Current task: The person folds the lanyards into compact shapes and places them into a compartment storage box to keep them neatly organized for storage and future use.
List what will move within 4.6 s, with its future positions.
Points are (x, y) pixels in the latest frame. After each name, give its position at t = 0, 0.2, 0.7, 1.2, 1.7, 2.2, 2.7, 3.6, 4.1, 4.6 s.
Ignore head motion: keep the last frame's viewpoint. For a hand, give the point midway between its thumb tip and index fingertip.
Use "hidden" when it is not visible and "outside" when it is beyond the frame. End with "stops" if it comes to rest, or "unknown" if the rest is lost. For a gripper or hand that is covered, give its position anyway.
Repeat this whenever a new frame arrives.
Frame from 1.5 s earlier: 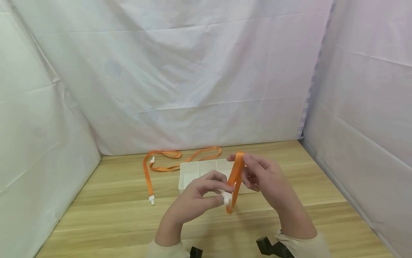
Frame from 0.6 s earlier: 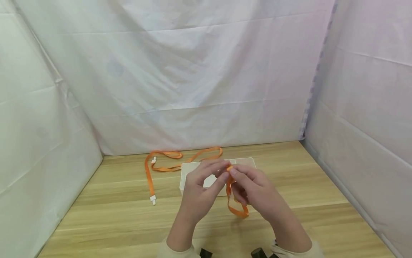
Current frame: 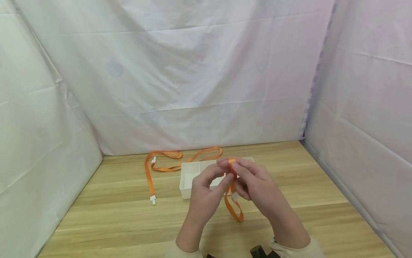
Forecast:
orange lanyard with white clip: (232, 189) (230, 189) (231, 188) (233, 185) (231, 178) (230, 174) (226, 177) (229, 174) (228, 169) (229, 166)
right hand: (226, 168) (224, 166) (224, 166) (225, 162) (224, 159) (224, 160) (224, 161) (225, 158) (227, 144) (227, 138)

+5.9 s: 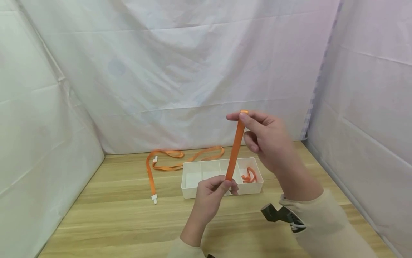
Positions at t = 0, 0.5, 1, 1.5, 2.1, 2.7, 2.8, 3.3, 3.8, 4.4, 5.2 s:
orange lanyard with white clip: (236, 148) (237, 146) (234, 145) (229, 146) (230, 148) (230, 146) (231, 145) (226, 150) (224, 157) (221, 156) hidden
left hand: (236, 186) (236, 184) (233, 180) (231, 177) (231, 181) (233, 178) (234, 176) (227, 145) (228, 144) (218, 142) unknown
right hand: (235, 116) (237, 113) (234, 115) (226, 120) (227, 120) (227, 117) (226, 117) (219, 127) (215, 134) (214, 134) unknown

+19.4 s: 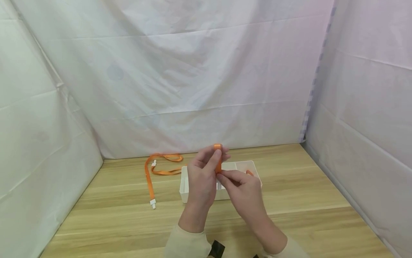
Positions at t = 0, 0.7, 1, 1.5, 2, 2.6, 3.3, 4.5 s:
orange lanyard with white clip: (218, 161) (218, 162) (219, 162) (219, 160) (228, 165) (226, 167) (217, 171) (219, 170)
left hand: (223, 150) (218, 152) (219, 155) (220, 158) (227, 165) (226, 165) (218, 157) (219, 156)
right hand: (217, 176) (220, 177) (222, 177) (226, 173) (233, 163) (232, 165) (220, 186) (229, 188)

